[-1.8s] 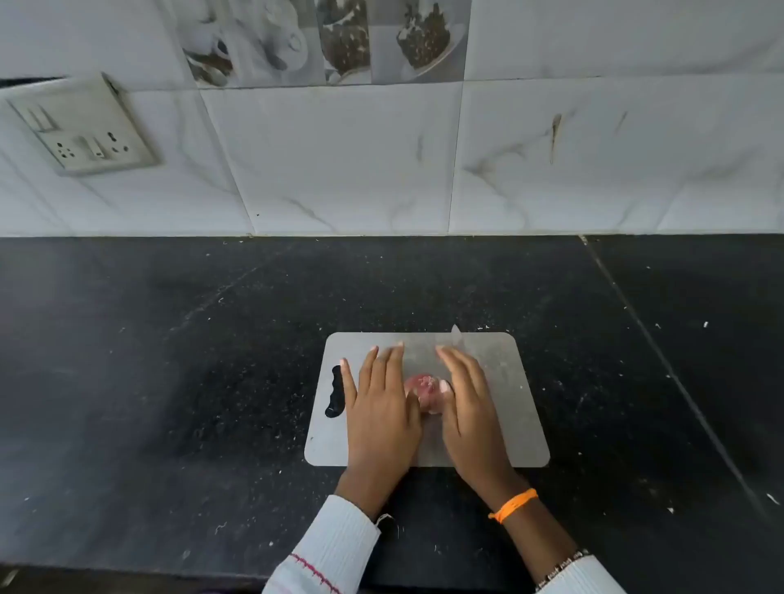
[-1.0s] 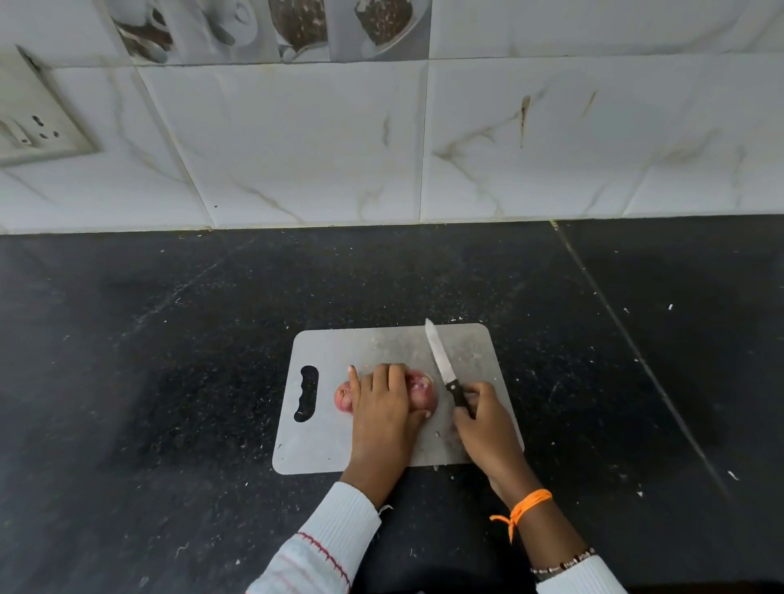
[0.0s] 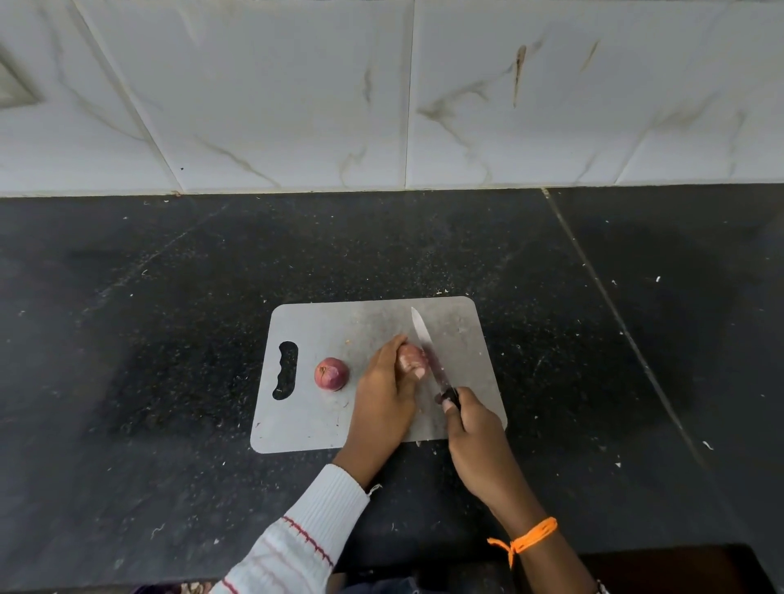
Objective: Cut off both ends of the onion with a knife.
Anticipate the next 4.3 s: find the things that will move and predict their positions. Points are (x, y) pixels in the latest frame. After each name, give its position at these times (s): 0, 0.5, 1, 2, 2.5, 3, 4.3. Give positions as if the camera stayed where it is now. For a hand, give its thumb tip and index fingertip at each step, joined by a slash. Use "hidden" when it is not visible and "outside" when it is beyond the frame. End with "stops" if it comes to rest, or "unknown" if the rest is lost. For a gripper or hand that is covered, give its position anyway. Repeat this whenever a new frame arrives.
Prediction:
large red onion: (410, 360) (414, 361) (413, 367) (410, 369) (415, 366) (410, 355) (391, 377)
black-handled knife: (440, 376) (463, 382) (462, 377) (447, 388) (442, 391) (441, 392) (437, 348)
left hand: (412, 369)/(405, 332) (413, 372)/(410, 334) (420, 378)/(414, 338) (408, 377)/(407, 338) (408, 378)/(414, 342) (405, 375)/(410, 339) (408, 401)/(399, 349)
right hand: (446, 391)/(434, 395) (466, 386)/(435, 394) (458, 385)/(442, 395) (453, 391)/(443, 420) (445, 391)/(439, 427) (443, 389)/(436, 425) (421, 372)/(413, 370)

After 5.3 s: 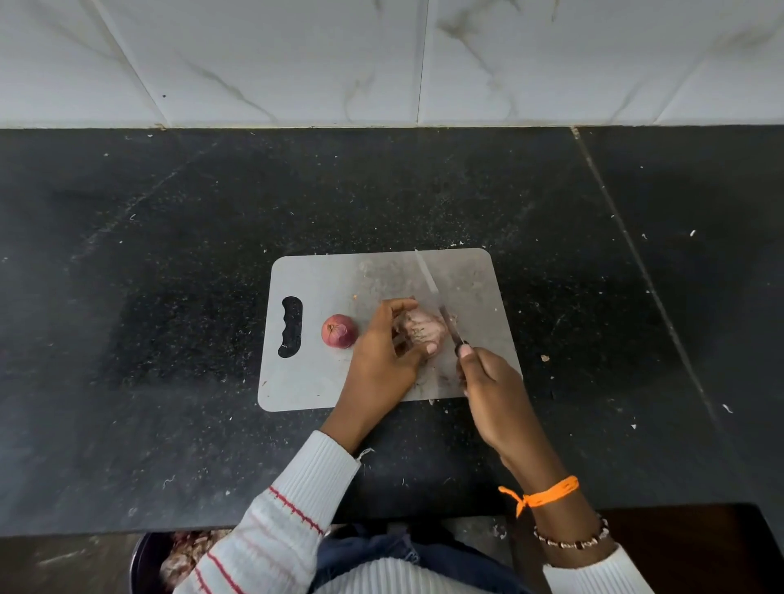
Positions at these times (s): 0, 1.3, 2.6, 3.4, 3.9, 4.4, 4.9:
large red onion: (421, 329) (425, 326) (428, 341) (426, 349) (418, 344) (420, 323) (406, 326)
black-handled knife: (454, 336) (449, 346) (459, 292) (493, 295) (479, 299) (455, 303) (465, 303)
left hand: (433, 344)/(421, 304) (429, 340)/(414, 297) (443, 358)/(426, 320) (444, 365)/(423, 329) (424, 367)/(415, 318) (424, 315)/(422, 287) (403, 346)/(402, 298)
right hand: (463, 339)/(456, 377) (447, 348)/(446, 378) (432, 304)/(433, 317) (469, 320)/(473, 320) (451, 334)/(459, 334) (440, 335)/(430, 315) (458, 312)/(435, 334)

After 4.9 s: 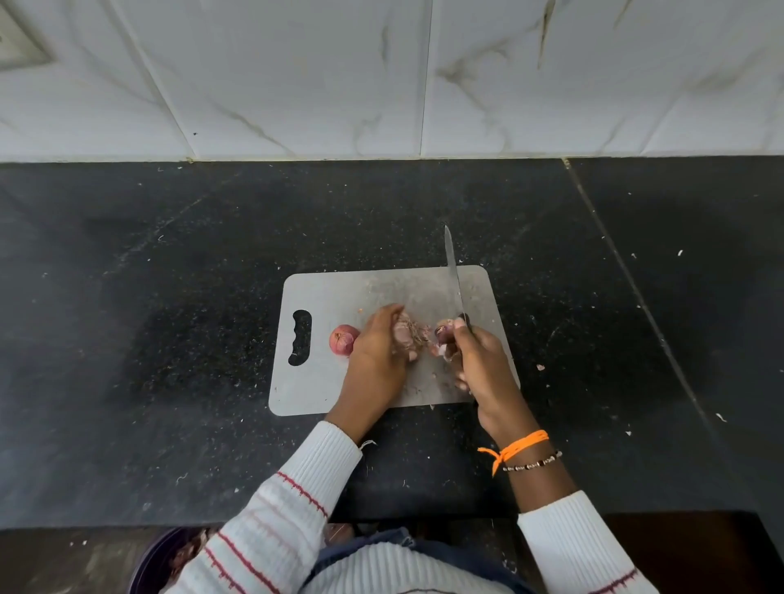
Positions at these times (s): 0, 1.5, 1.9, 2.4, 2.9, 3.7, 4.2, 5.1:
large red onion: (408, 334) (406, 325) (407, 325) (410, 325) (406, 322) (410, 322) (410, 326) (430, 339)
black-handled knife: (462, 311) (439, 340) (436, 345) (436, 343) (426, 338) (428, 329) (439, 336) (449, 346)
left hand: (405, 353)/(404, 308) (418, 339)/(404, 304) (413, 338)/(406, 310) (414, 340)/(412, 305) (410, 327)/(403, 300) (403, 328)/(406, 300) (413, 336)/(406, 306) (435, 356)/(425, 317)
right hand: (455, 320)/(434, 340) (448, 350)/(440, 383) (444, 353)/(437, 388) (442, 353)/(442, 391) (427, 345)/(426, 377) (431, 328)/(426, 355) (454, 341)/(448, 361) (454, 349)/(455, 382)

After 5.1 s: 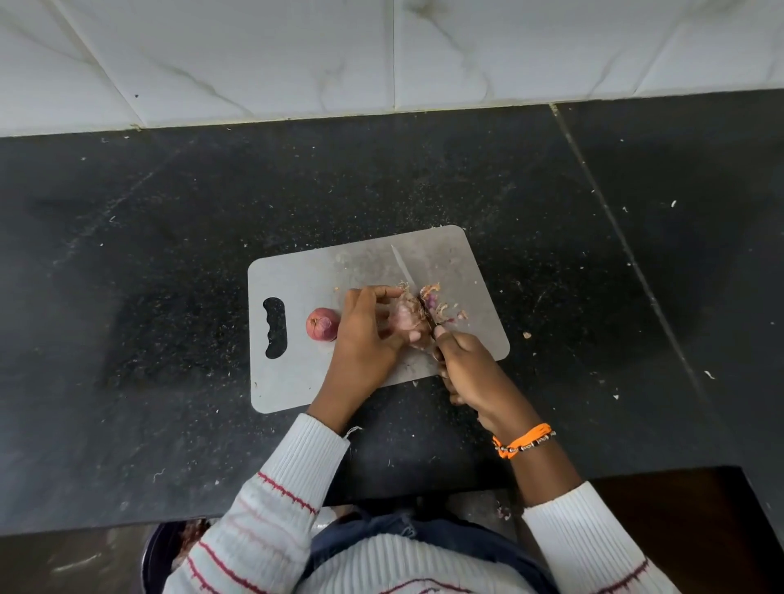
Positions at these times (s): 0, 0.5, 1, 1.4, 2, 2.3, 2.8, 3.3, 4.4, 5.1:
large red onion: (409, 315) (413, 315) (393, 304) (393, 305) (401, 302) (401, 298) (400, 297) stops
black-handled knife: (430, 321) (434, 327) (421, 317) (417, 314) (417, 304) (418, 302) (413, 302) (413, 301) (448, 310) (413, 305)
left hand: (415, 332)/(403, 292) (415, 332)/(409, 287) (400, 322)/(392, 282) (386, 320)/(389, 285) (380, 318)/(389, 280) (384, 310)/(388, 270) (384, 308)/(388, 269) (379, 312)/(383, 272) (390, 315)/(394, 270) (368, 285)/(421, 292)
right hand: (435, 324)/(437, 359) (439, 335)/(435, 369) (426, 324)/(423, 357) (420, 320)/(421, 359) (424, 313)/(420, 342) (419, 313)/(420, 349) (417, 310)/(415, 338) (419, 307)/(426, 316) (455, 318)/(453, 345) (421, 310)/(417, 351)

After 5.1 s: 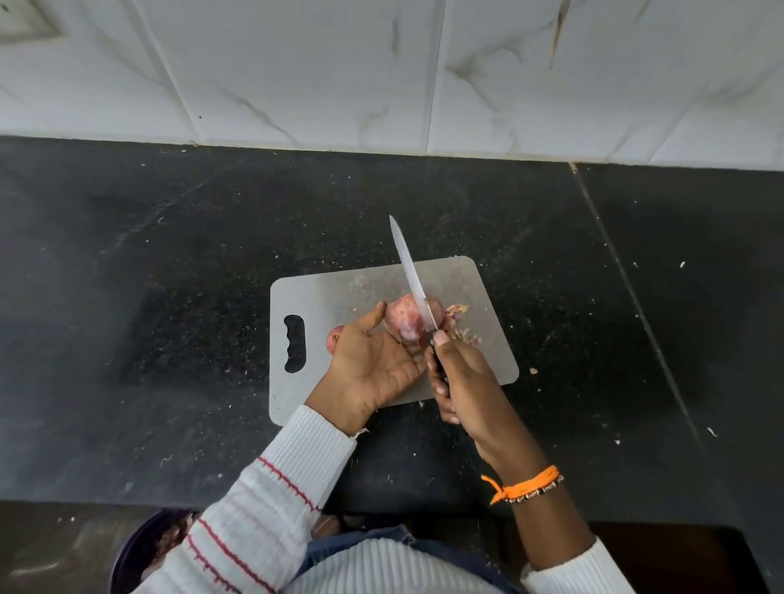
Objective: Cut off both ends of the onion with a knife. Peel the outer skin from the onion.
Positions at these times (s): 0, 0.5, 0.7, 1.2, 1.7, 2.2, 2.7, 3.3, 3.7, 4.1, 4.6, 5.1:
large red onion: (410, 317) (395, 325) (395, 326) (408, 316) (401, 310) (411, 328) (419, 334) (417, 323) (416, 334) (425, 333) (426, 345) (420, 343)
black-handled knife: (430, 323) (422, 345) (424, 357) (426, 353) (462, 297) (462, 312) (462, 323) (432, 290) stops
left hand: (388, 304)/(436, 316) (398, 312)/(411, 309) (399, 326)/(409, 308) (400, 298)/(414, 301) (386, 290)/(409, 300) (398, 306)/(413, 323) (409, 312)/(423, 327) (400, 303)/(418, 314) (404, 308)/(426, 318) (398, 314)/(427, 310) (405, 332)/(415, 326) (421, 366)/(412, 318)
right hand: (436, 330)/(428, 369) (433, 350)/(428, 392) (434, 359)/(435, 404) (428, 361)/(422, 407) (465, 306)/(451, 338) (477, 334)/(480, 314) (472, 348)/(478, 330) (409, 324)/(410, 295) (416, 324)/(417, 314) (409, 354)/(414, 308) (405, 370)/(417, 327) (446, 318)/(427, 309)

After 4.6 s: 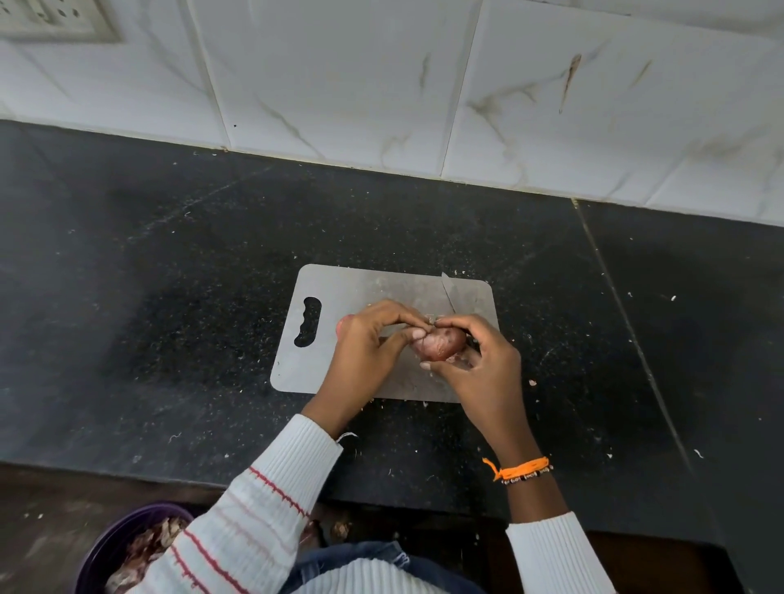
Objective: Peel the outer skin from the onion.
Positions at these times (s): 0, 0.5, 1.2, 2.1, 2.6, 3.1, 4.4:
large red onion: (439, 343) (432, 341) (415, 341) (405, 322) (402, 314) (407, 309) (411, 316)
left hand: (420, 329)/(430, 323) (432, 362)/(425, 318) (424, 353)/(416, 317) (407, 324)/(401, 305) (418, 345)/(405, 284) (428, 339)/(407, 278) (410, 319)/(406, 290)
right hand: (416, 366)/(431, 325) (458, 320)/(441, 311) (428, 335)/(433, 325) (426, 320)/(425, 303) (421, 322)/(424, 304) (429, 311)/(434, 311) (429, 313)/(426, 287)

